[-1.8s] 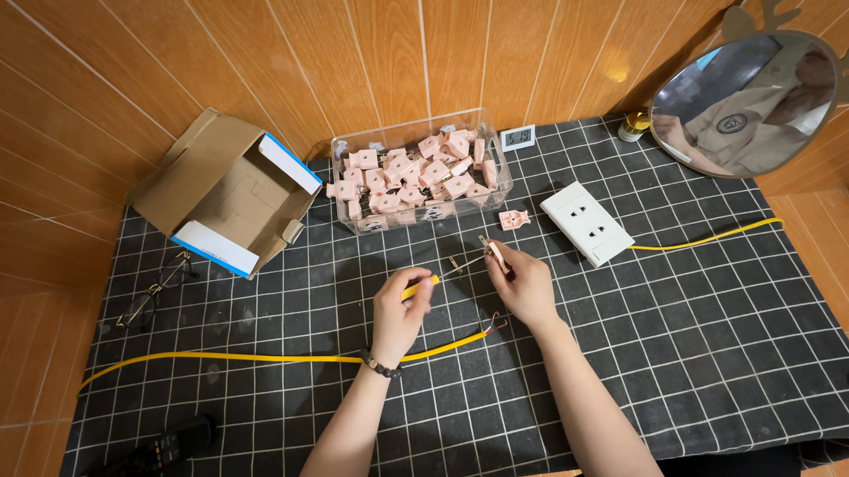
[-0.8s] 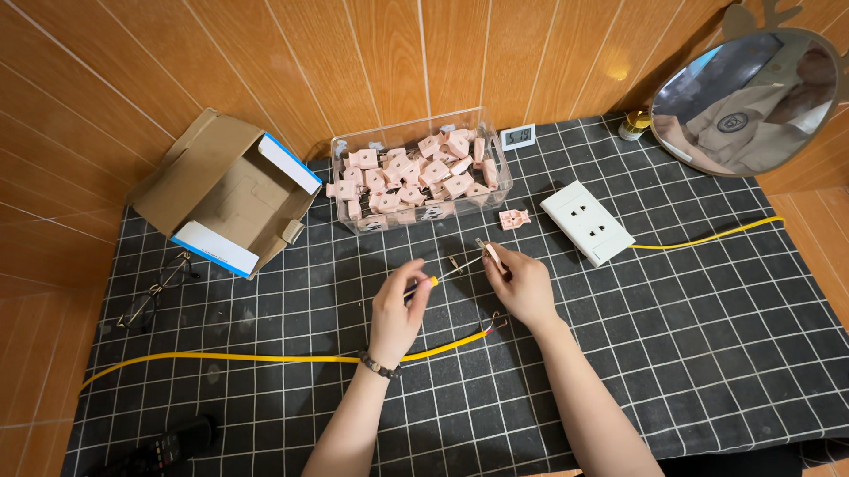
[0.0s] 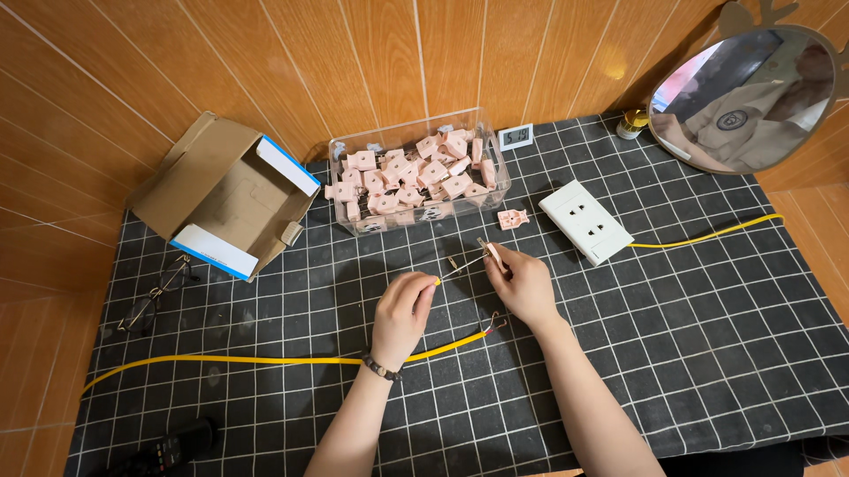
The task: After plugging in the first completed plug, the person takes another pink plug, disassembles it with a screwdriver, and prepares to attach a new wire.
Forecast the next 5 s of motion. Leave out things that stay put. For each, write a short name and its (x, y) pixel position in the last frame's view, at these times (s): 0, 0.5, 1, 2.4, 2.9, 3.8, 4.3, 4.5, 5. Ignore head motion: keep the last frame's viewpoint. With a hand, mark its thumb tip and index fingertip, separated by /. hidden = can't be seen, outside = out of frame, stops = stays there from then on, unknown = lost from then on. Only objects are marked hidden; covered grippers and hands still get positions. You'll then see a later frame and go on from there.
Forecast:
yellow-handled screwdriver: (436, 282) (421, 273) (421, 275) (422, 294) (424, 298) (445, 311) (428, 304) (435, 305) (435, 304)
pink plug body with prongs: (495, 256) (505, 245) (482, 264) (474, 265) stops
metal plug prong: (454, 264) (454, 264) (454, 264) (454, 264) (440, 269) hidden hidden (438, 280) (442, 288)
left hand: (433, 286)/(437, 280) (412, 275)/(416, 269) (418, 276)/(418, 270) (431, 282)/(427, 265) (436, 284)/(435, 269) (458, 303)/(453, 279) (435, 285)/(438, 276) (432, 292)/(434, 283) (434, 296)/(433, 291)
right hand: (487, 262)/(488, 248) (508, 239)/(488, 240) (484, 256)/(463, 257) (477, 258)/(457, 258) (478, 254)/(456, 255) (475, 256)/(452, 258) stops

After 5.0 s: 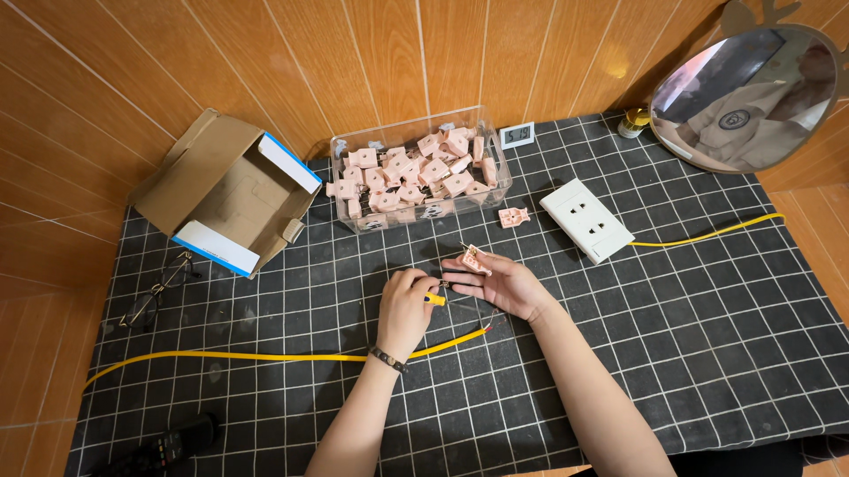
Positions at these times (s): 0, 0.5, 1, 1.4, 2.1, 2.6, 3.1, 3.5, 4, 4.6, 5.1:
yellow-handled screwdriver: (436, 299) (424, 291) (426, 297) (427, 297) (430, 298) (406, 277) (426, 280) (431, 283) (435, 275) (434, 277) (428, 271)
pink plug body with prongs: (475, 261) (474, 262) (463, 280) (459, 286) (463, 285) (472, 266) (485, 249) (487, 248) (490, 250) (490, 250) (514, 226)
left hand: (435, 292)/(435, 287) (433, 280)/(436, 275) (445, 285)/(451, 279) (444, 286)/(451, 281) (443, 287)/(448, 281) (420, 276)/(416, 260) (431, 288)/(423, 272) (438, 288)/(432, 280) (432, 281)/(434, 277) (433, 279)/(433, 273) (425, 273)/(427, 268)
right hand: (476, 253)/(454, 259) (476, 256)/(465, 270) (460, 270)/(461, 291) (461, 272)/(462, 299) (452, 290)/(456, 304) (465, 265)/(455, 265) (479, 250)/(476, 237) (479, 250)/(480, 236) (479, 255)/(482, 239) (484, 255)/(486, 240) (509, 235)/(513, 229)

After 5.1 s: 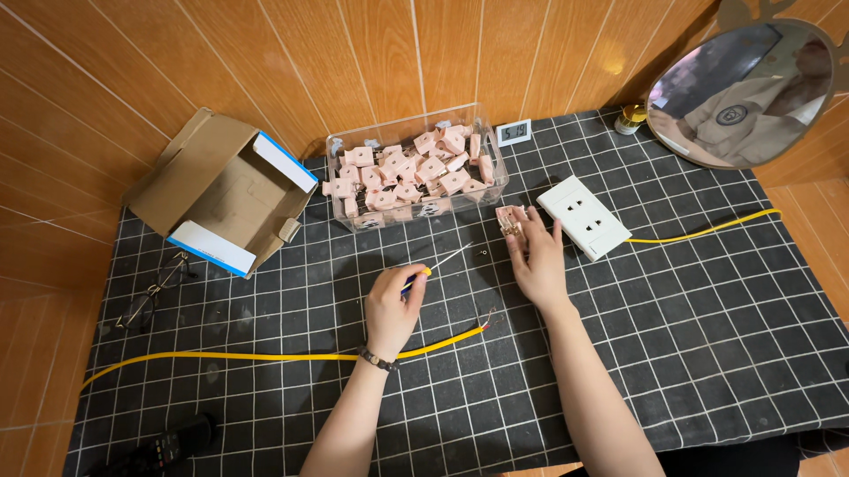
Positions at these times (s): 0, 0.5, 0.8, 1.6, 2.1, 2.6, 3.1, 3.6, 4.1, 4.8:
pink plug body with prongs: (512, 225) (512, 233) (507, 238) (502, 248) (469, 278) (462, 273) (469, 268) (469, 267) (458, 279) (455, 274)
pink plug cover: (507, 215) (506, 237) (504, 244) (484, 249) (456, 289) (446, 285) (454, 286) (451, 283) (451, 278) (455, 270)
left hand: (423, 273)/(425, 268) (415, 274)/(413, 266) (417, 279)/(414, 271) (441, 289)/(440, 265) (455, 299)/(456, 274) (433, 280)/(433, 272) (453, 303)/(447, 268) (457, 300)/(445, 269) (456, 294)/(447, 270) (455, 296)/(452, 274)
right hand: (507, 234)/(511, 228) (507, 238)/(510, 232) (504, 240)/(502, 238) (509, 242)/(490, 241) (470, 270)/(450, 271) (463, 270)/(456, 277) (466, 264)/(458, 273) (466, 262)/(458, 264) (464, 264)/(448, 270) (446, 285)/(442, 265)

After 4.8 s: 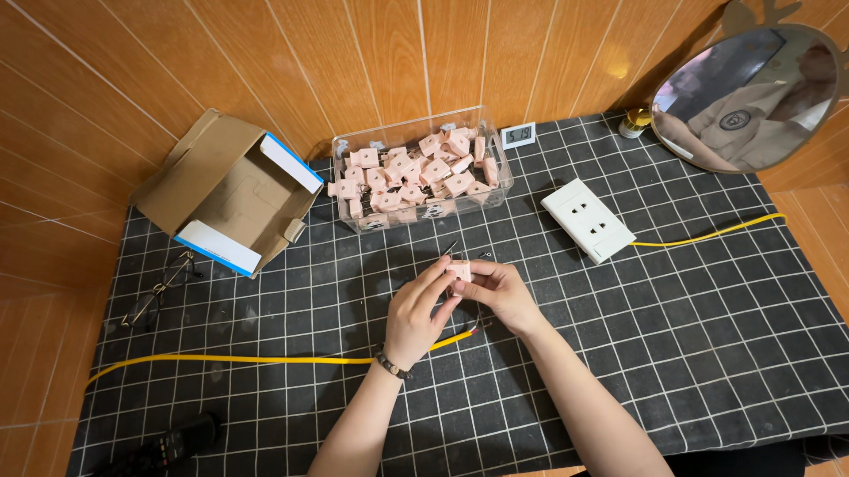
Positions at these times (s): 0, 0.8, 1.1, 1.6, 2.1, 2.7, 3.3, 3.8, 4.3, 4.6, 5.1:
pink plug body with prongs: (459, 274) (460, 275) (456, 284) (422, 300) (466, 312) (459, 295) (463, 296) stops
pink plug cover: (459, 270) (460, 271) (456, 281) (424, 299) (467, 311) (460, 294) (465, 295) stops
left hand: (459, 296)/(456, 274) (446, 287)/(443, 264) (434, 285)/(435, 293) (417, 284)/(421, 310) (468, 291)/(467, 327) (452, 281)/(468, 279) (456, 283)/(469, 298) (460, 283)/(469, 306) (455, 281)/(467, 295) (454, 281)/(467, 295) (457, 283)/(465, 305)
right hand: (450, 285)/(446, 265) (453, 278)/(451, 260) (450, 290)/(444, 268) (456, 282)/(445, 269) (465, 280)/(455, 265) (484, 262)/(485, 256) (483, 261)/(484, 255) (493, 263)/(494, 258) (487, 263)/(487, 254) (483, 260)/(484, 259) (485, 266)/(486, 261)

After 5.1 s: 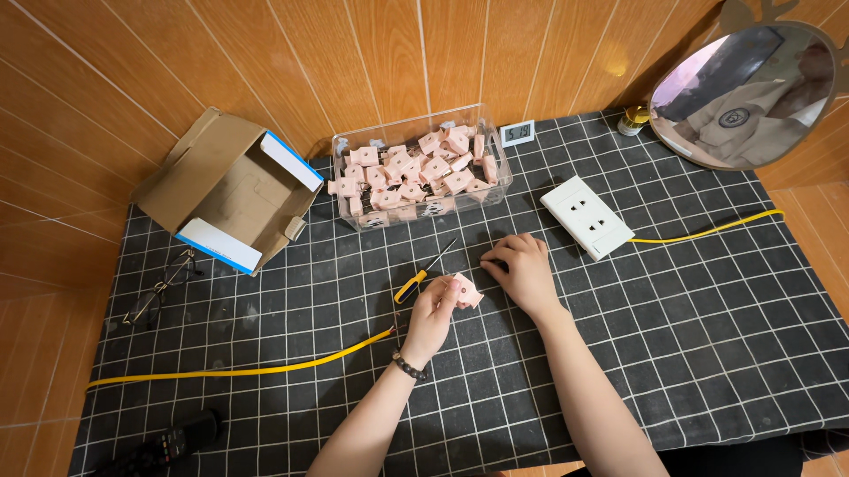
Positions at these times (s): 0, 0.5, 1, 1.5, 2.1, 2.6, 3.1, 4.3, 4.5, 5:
right hand: (485, 263)/(485, 259) (478, 259)/(482, 258) (470, 280)/(467, 274) (467, 284)/(465, 281) (463, 285)/(460, 278) (460, 283)/(457, 264) (489, 256)/(491, 245) (475, 267)/(472, 266) (475, 273)/(467, 276) (469, 278)/(462, 282)

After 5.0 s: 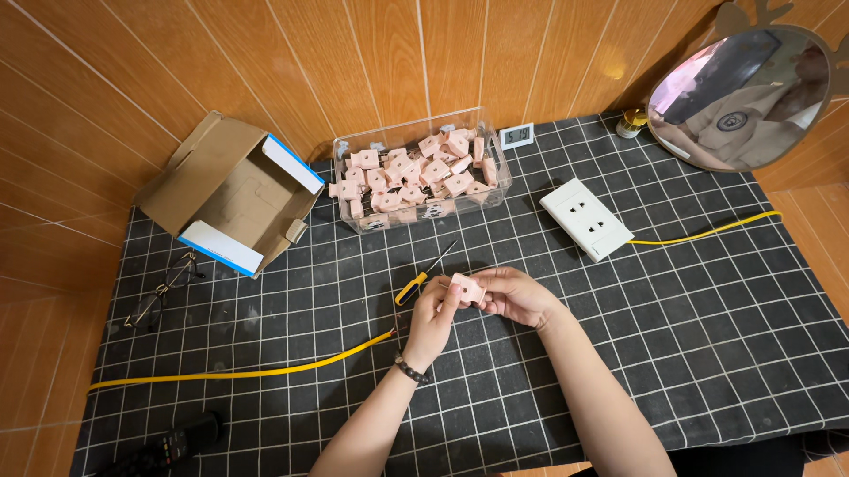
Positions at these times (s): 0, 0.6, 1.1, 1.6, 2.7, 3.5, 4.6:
pink plug body with prongs: (467, 290) (463, 289) (492, 246) stops
pink plug cover: (467, 290) (463, 289) (493, 248) (495, 241) (493, 243) stops
left hand: (461, 286)/(470, 308) (455, 284)/(457, 303) (416, 279)/(416, 277) (411, 282)/(416, 269) (434, 289)/(425, 284) (437, 280)/(433, 275) (421, 279)/(417, 255)
right hand: (470, 280)/(463, 284) (471, 283)/(460, 286) (496, 260)/(483, 250) (493, 252)/(488, 244) (488, 256)/(491, 239) (484, 256)/(501, 245) (482, 255)/(497, 245)

